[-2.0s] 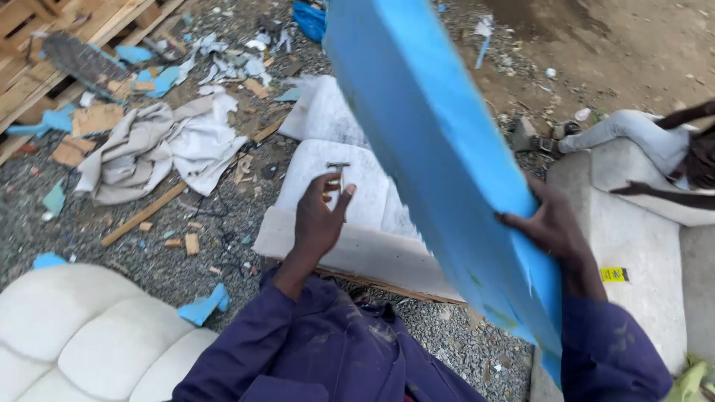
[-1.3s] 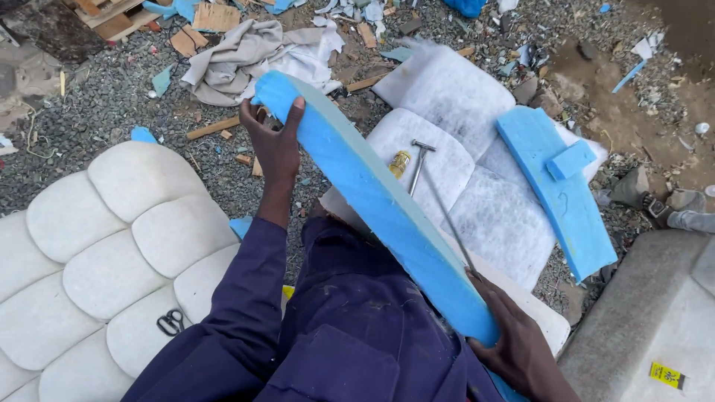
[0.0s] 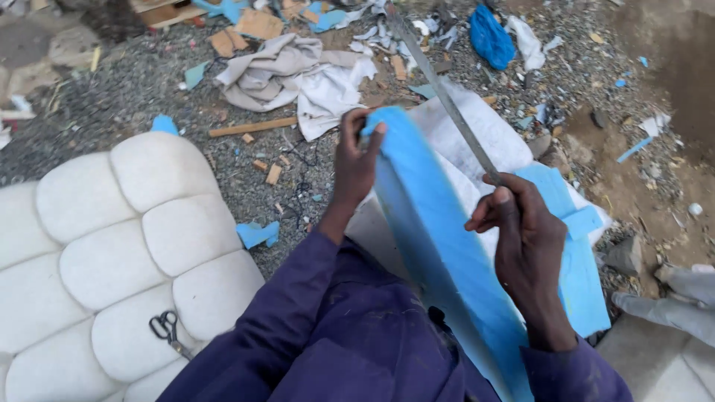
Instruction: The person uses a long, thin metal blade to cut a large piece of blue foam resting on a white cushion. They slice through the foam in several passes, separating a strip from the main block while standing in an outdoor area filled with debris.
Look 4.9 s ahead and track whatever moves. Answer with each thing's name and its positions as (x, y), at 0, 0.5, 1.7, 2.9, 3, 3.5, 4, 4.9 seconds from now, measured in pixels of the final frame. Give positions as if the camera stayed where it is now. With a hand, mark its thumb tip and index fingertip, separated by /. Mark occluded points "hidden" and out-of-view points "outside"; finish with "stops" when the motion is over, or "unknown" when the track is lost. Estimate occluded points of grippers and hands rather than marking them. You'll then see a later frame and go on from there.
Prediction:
large blue foam block: (447, 246) (428, 241) (425, 213) (419, 236) (423, 237) (437, 235) (443, 235) (442, 259)
long thin metal blade: (447, 103) (399, 109) (395, 129) (400, 140) (413, 158) (439, 188) (457, 219) (438, 198)
left hand: (382, 128)/(372, 116) (374, 122)/(362, 118) (373, 114)/(371, 114) (378, 130)/(396, 114) (372, 134)/(397, 114) (380, 136)/(416, 110) (376, 132)/(413, 100) (406, 172)/(426, 153)
right hand: (503, 190)/(486, 179) (458, 194)/(445, 181) (436, 193)/(442, 198) (425, 183)/(425, 166) (432, 203)/(431, 182) (460, 236)/(458, 219) (477, 262)/(473, 249) (462, 245)/(456, 221)

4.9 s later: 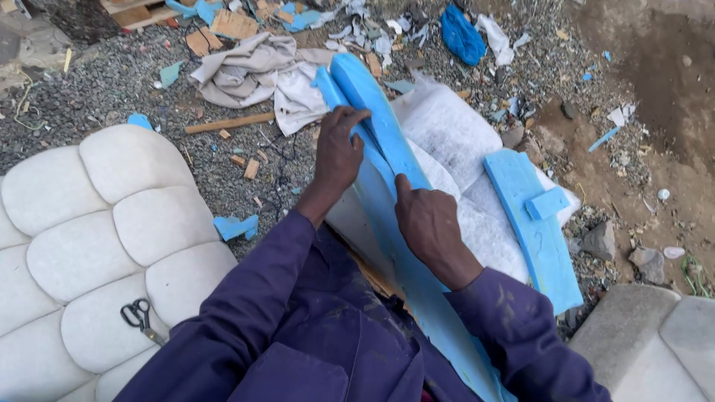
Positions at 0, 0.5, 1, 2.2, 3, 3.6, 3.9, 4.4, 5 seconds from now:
large blue foam block: (393, 218) (397, 228) (406, 248) (431, 250) (441, 263) (422, 291) (423, 270) (440, 273) (439, 277)
long thin metal blade: (385, 160) (401, 183) (422, 230) (442, 230) (478, 274) (460, 251) (456, 293) (483, 312) (479, 307)
left hand: (354, 136)/(370, 116) (352, 144)/(380, 122) (394, 174)/(381, 170) (388, 188)/(416, 157) (380, 183)/(403, 161) (416, 271)/(415, 265) (412, 260)/(414, 243) (422, 238)/(451, 215) (422, 237)/(449, 209)
right hand: (410, 203)/(405, 181) (423, 232)/(421, 211) (442, 280)/(445, 276) (474, 281)/(482, 285) (508, 353)/(512, 348) (481, 332)/(487, 325) (484, 368)/(491, 362) (508, 387)/(518, 386) (505, 376)/(511, 377)

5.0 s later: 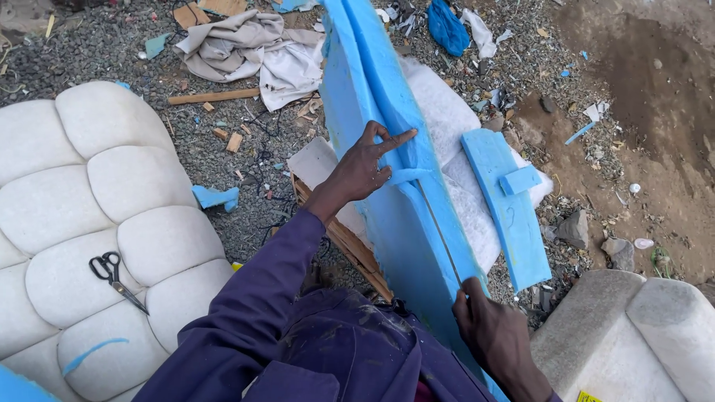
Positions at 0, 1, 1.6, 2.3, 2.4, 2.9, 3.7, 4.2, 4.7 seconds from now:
large blue foam block: (402, 201) (401, 203) (399, 205) (398, 209) (403, 213) (411, 184) (421, 109) (418, 166) (397, 198)
long thin metal blade: (439, 234) (423, 205) (448, 251) (444, 233) (458, 263) (460, 274) (470, 199) (450, 227) (441, 246)
left hand: (388, 165)/(412, 130) (387, 167)/(414, 132) (388, 166)/(410, 131) (388, 169)/(411, 132) (387, 167)/(407, 130) (430, 213)/(402, 227) (471, 134)/(447, 152) (437, 187)/(424, 194) (433, 229)/(421, 236)
right hand: (459, 297)/(466, 298) (435, 246)/(436, 238) (467, 301)/(475, 300) (460, 271)/(465, 271) (478, 308)/(486, 307) (475, 330)/(482, 329) (476, 272)/(469, 278) (444, 270)/(440, 274) (434, 262)/(430, 266)

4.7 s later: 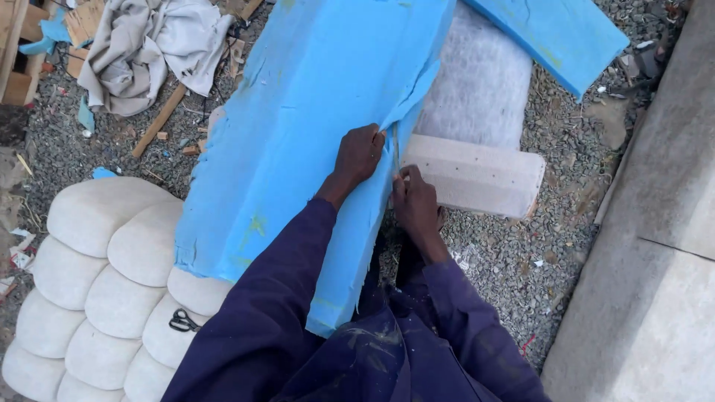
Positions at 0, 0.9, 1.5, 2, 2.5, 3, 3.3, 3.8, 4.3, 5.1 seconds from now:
large blue foam block: (313, 128) (309, 128) (310, 133) (313, 132) (309, 133) (312, 125) (319, 114) (320, 119) (316, 121) (312, 130)
long thin metal blade: (397, 148) (394, 186) (388, 207) (386, 193) (405, 171) (404, 180) (401, 182) (406, 177) (415, 203) (428, 228)
left hand: (381, 130)/(374, 148) (396, 158)/(373, 165) (384, 154)/(375, 167) (375, 137)/(369, 155) (402, 164)/(370, 171) (384, 166)/(372, 170) (385, 165)/(373, 177) (385, 145)/(375, 162) (382, 139)/(375, 158) (384, 129)/(378, 148)
right hand: (398, 174)/(398, 179) (397, 200)/(394, 212) (389, 220)/(387, 227) (390, 218)/(385, 226) (402, 180)/(399, 186) (410, 191)/(404, 200) (407, 197)/(402, 205) (414, 189)/(410, 200) (429, 223)/(419, 231) (449, 259)/(438, 268)

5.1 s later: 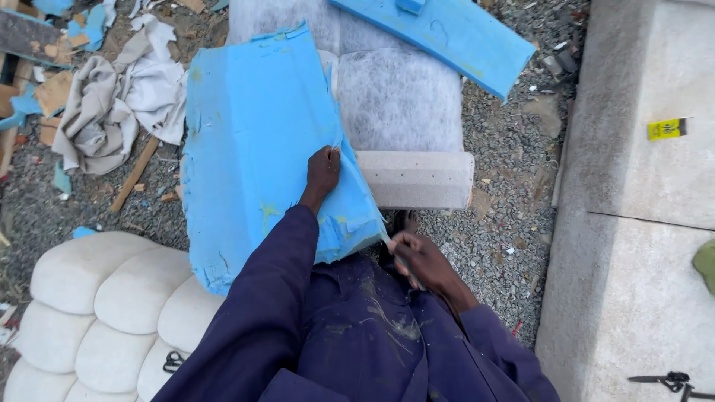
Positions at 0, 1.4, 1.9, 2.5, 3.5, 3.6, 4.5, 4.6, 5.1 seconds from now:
large blue foam block: (271, 156) (258, 156) (253, 150) (250, 154) (326, 147) (330, 147) (272, 138) (283, 138) (275, 139)
long thin metal blade: (375, 221) (344, 239) (352, 216) (329, 234) (365, 199) (364, 198) (338, 217) (335, 220) (319, 232)
left hand: (335, 146)/(333, 163) (370, 199)/(353, 209) (365, 192)/(349, 205) (352, 171)/(339, 186) (363, 198)/(341, 176) (365, 200)/(336, 182) (343, 195)/(340, 188) (343, 201)/(347, 191) (344, 204)/(334, 205)
right hand: (396, 244)/(390, 254) (331, 258)/(322, 261) (338, 231)/(335, 237) (312, 254)/(307, 255) (354, 212)/(351, 218) (353, 211)/(350, 216) (339, 224)/(350, 219) (330, 230)/(332, 228) (308, 245)/(299, 246)

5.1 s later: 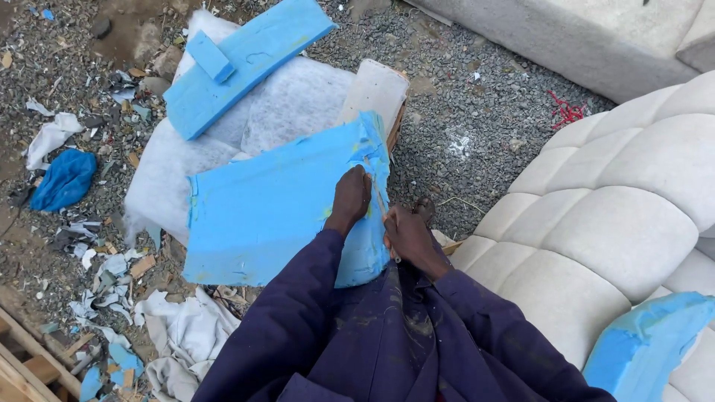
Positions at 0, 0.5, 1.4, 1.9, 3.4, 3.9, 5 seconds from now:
large blue foam block: (285, 207) (284, 206) (270, 190) (272, 198) (268, 197) (265, 195) (269, 203)
long thin metal blade: (380, 201) (380, 211) (377, 185) (379, 180) (380, 222) (378, 235) (377, 248)
left hand: (366, 173)/(363, 184) (364, 170)/(363, 182) (372, 172)/(358, 186) (370, 176)/(365, 187) (354, 167)/(353, 182) (352, 165)/(351, 181) (359, 192)/(354, 207)
right hand: (387, 215)/(385, 225) (388, 221)/(383, 227) (382, 189)/(382, 197) (385, 185)/(384, 192) (388, 233)/(389, 245) (387, 245)/(385, 256) (385, 270)/(384, 282)

